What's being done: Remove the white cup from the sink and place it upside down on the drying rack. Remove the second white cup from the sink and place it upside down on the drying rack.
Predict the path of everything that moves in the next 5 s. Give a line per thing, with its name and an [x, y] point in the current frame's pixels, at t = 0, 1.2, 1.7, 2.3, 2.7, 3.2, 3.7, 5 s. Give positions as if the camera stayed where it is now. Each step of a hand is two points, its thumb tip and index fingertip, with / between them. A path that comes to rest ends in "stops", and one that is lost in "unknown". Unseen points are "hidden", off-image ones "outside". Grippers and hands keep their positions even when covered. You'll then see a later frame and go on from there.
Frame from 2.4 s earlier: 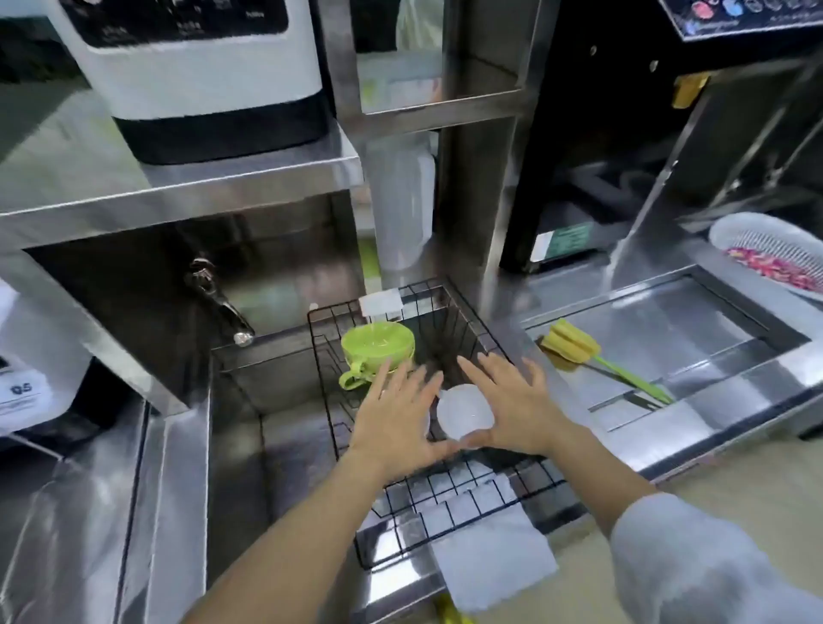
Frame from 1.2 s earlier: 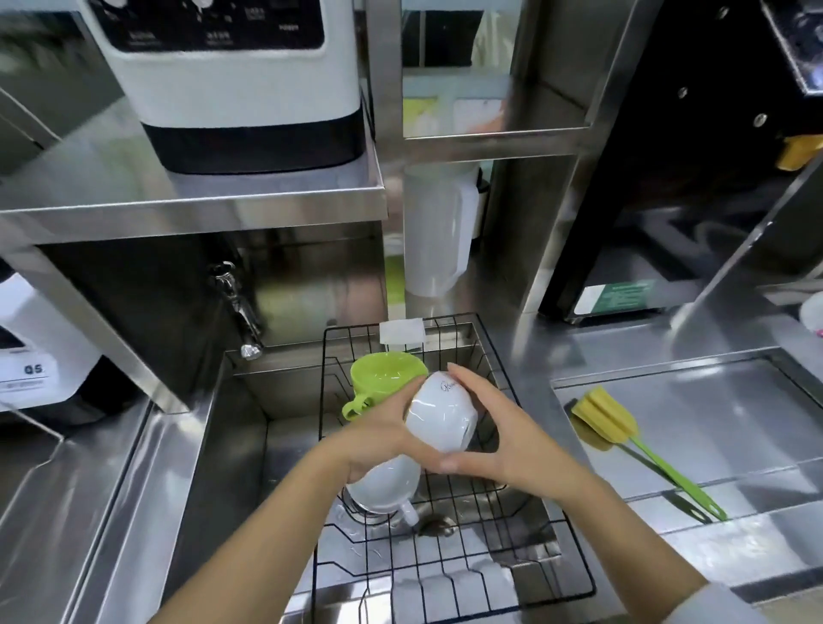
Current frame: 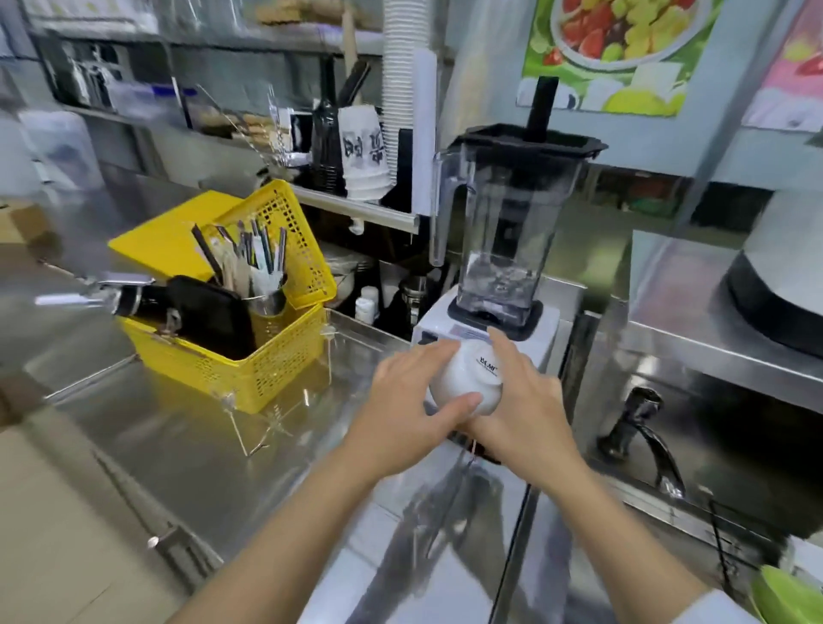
white cup with gold handle: [468, 377] [430, 388] stops
plain white cup: outside outside outside outside outside outside [754, 514] [342, 344]
left hand: [478, 392]/[463, 343] [614, 447]/[591, 368] outside outside outside outside [769, 591]/[700, 466] [331, 362]/[347, 320]
right hand: [445, 403]/[483, 320] [564, 438]/[599, 359] outside outside outside outside [754, 556]/[771, 471] [359, 339]/[375, 339]

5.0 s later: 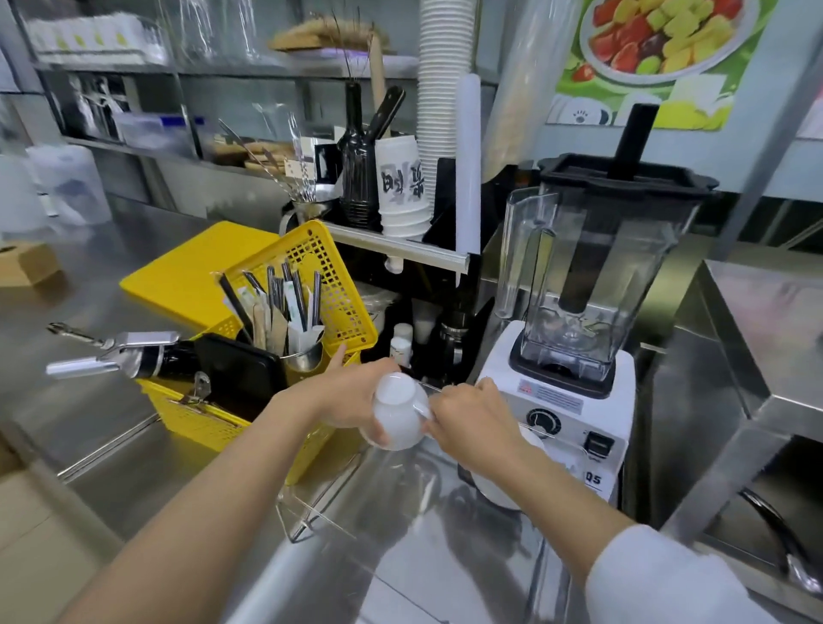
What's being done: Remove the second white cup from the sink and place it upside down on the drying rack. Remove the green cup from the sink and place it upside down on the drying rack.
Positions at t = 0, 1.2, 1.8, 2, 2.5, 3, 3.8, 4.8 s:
green cup: outside outside outside outside outside outside [425, 487] [366, 473]
left hand: [391, 436]/[402, 381] outside outside outside outside outside [433, 430]/[409, 435] [362, 414]/[347, 411]
right hand: [423, 408]/[437, 405] outside outside outside outside outside [395, 563]/[448, 424] [347, 530]/[402, 420]

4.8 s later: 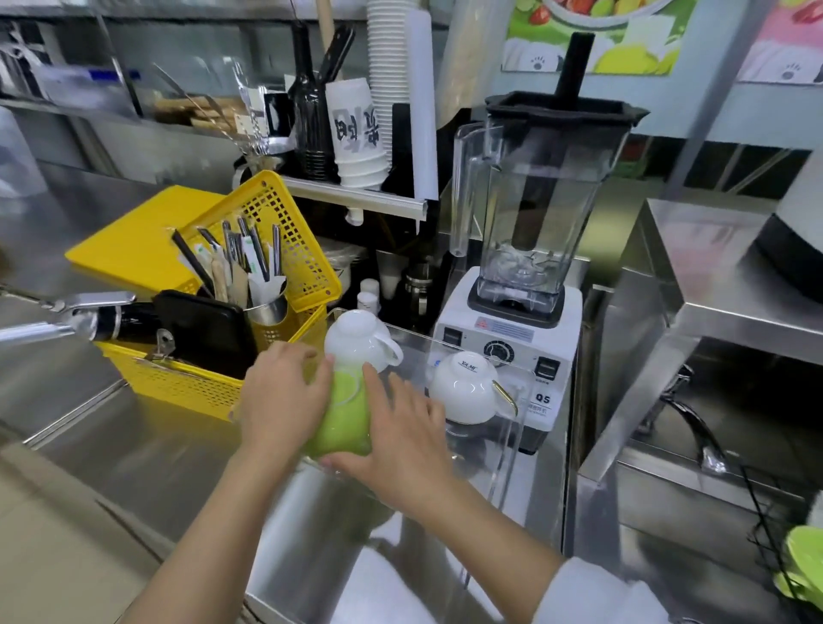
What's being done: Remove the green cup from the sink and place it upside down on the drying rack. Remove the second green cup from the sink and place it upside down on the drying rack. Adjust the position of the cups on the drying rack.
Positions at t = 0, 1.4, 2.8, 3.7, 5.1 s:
green cup: [804, 564] outside [571, 445] [442, 460] [446, 465]
left hand: [328, 353]/[314, 353] outside [568, 362]/[567, 371] [444, 383]/[428, 413] [448, 364]/[452, 342]
right hand: [318, 452]/[366, 354] outside [552, 527]/[628, 386] [408, 518]/[463, 409] [514, 396]/[509, 390]

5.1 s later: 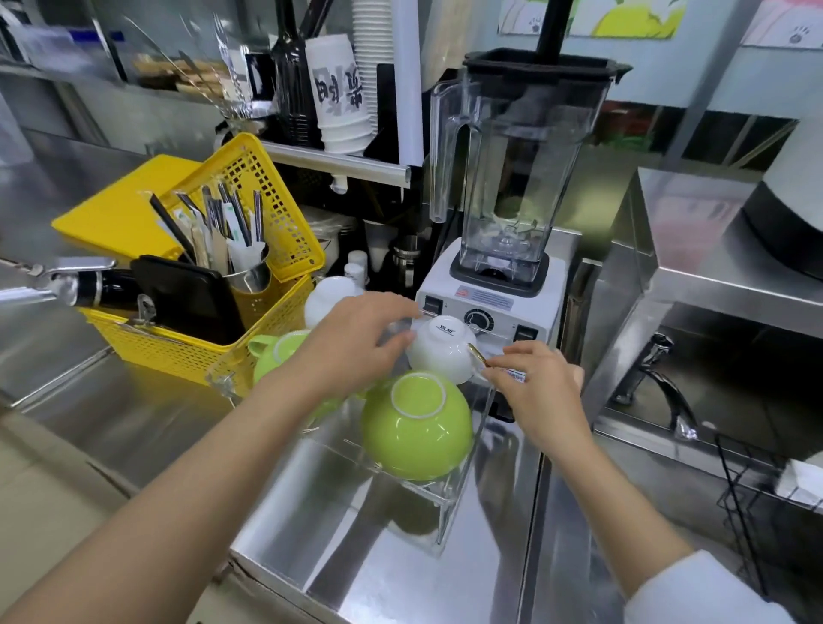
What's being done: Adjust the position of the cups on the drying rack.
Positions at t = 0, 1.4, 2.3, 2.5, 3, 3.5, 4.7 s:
plain white cup: [332, 302] [336, 307] [313, 298] stops
green cup: [415, 426] [415, 426] [415, 426] [411, 422] [414, 425] [340, 259] [360, 390]
left hand: [416, 326]/[425, 306] [338, 305]/[346, 277] [391, 355]/[414, 315] [406, 420]/[450, 357] [378, 469]/[457, 378] [359, 257]/[364, 215] [399, 456]/[395, 355]
right hand: [486, 360]/[483, 355] [376, 297]/[381, 295] [395, 350]/[419, 321] [396, 442]/[420, 355] [392, 470]/[419, 376] [392, 353]/[432, 257] [433, 425]/[446, 430]

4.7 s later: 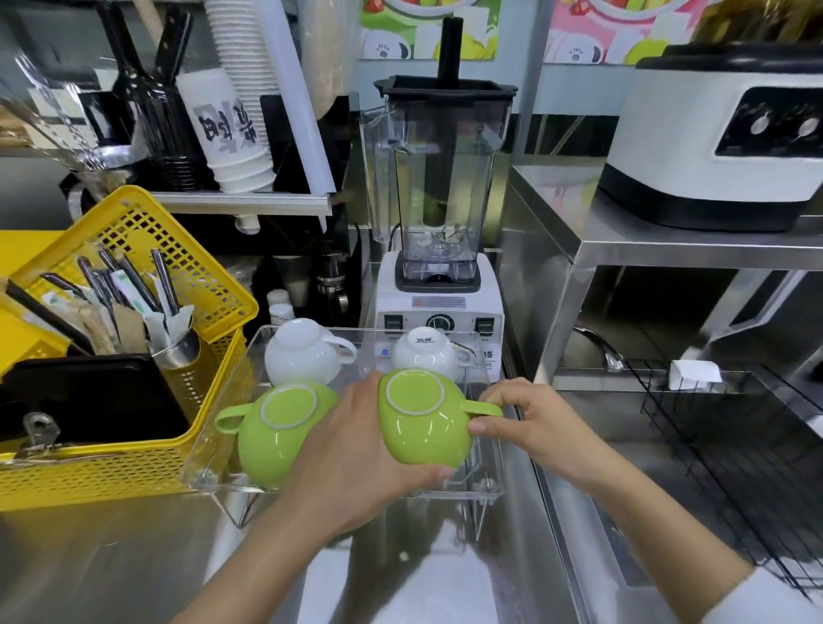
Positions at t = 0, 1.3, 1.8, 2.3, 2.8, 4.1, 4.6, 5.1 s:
green cup: [285, 432] [299, 433] [266, 391] [210, 343] [257, 358] [268, 433] stops
green cup: [423, 418] [408, 443] stops
left hand: [454, 471]/[407, 377] [290, 495]/[319, 367] [289, 452]/[265, 329] [214, 311]/[207, 306] [299, 477]/[202, 301] [272, 491]/[269, 368] [271, 463]/[272, 368] [274, 464]/[269, 368]
right hand: [461, 431]/[479, 430] [329, 445]/[341, 389] [289, 432]/[273, 336] [262, 410]/[235, 358] [291, 407]/[329, 387] [292, 443]/[342, 432] [312, 427]/[348, 430] [323, 424]/[346, 427]

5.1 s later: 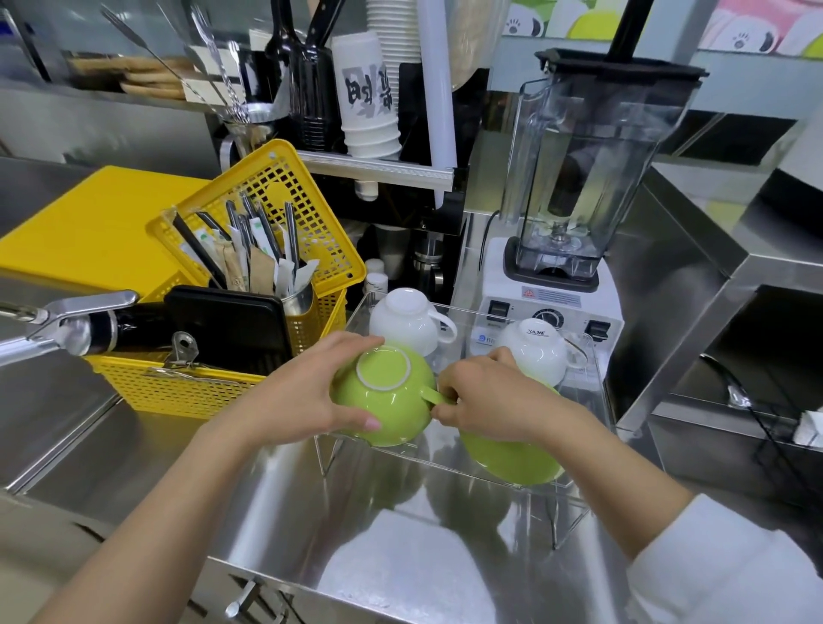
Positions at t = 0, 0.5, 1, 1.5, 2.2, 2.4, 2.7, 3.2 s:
plain white cup: [406, 322] [405, 321] [409, 320] [409, 320] [426, 328] [433, 332] [446, 337] [442, 334]
left hand: [386, 423]/[389, 331] [398, 316]/[376, 280] [398, 324]/[396, 298] [413, 337]/[402, 297] [404, 339]/[401, 299] [401, 337]/[414, 303] [416, 335]/[432, 308] [434, 335]/[429, 300]
right hand: [432, 396]/[455, 404] [450, 324]/[460, 324] [457, 325]/[460, 332] [441, 334]/[457, 332] [474, 333]/[475, 331] [478, 339]/[486, 339] [485, 341]/[501, 338] [465, 348]/[499, 344]

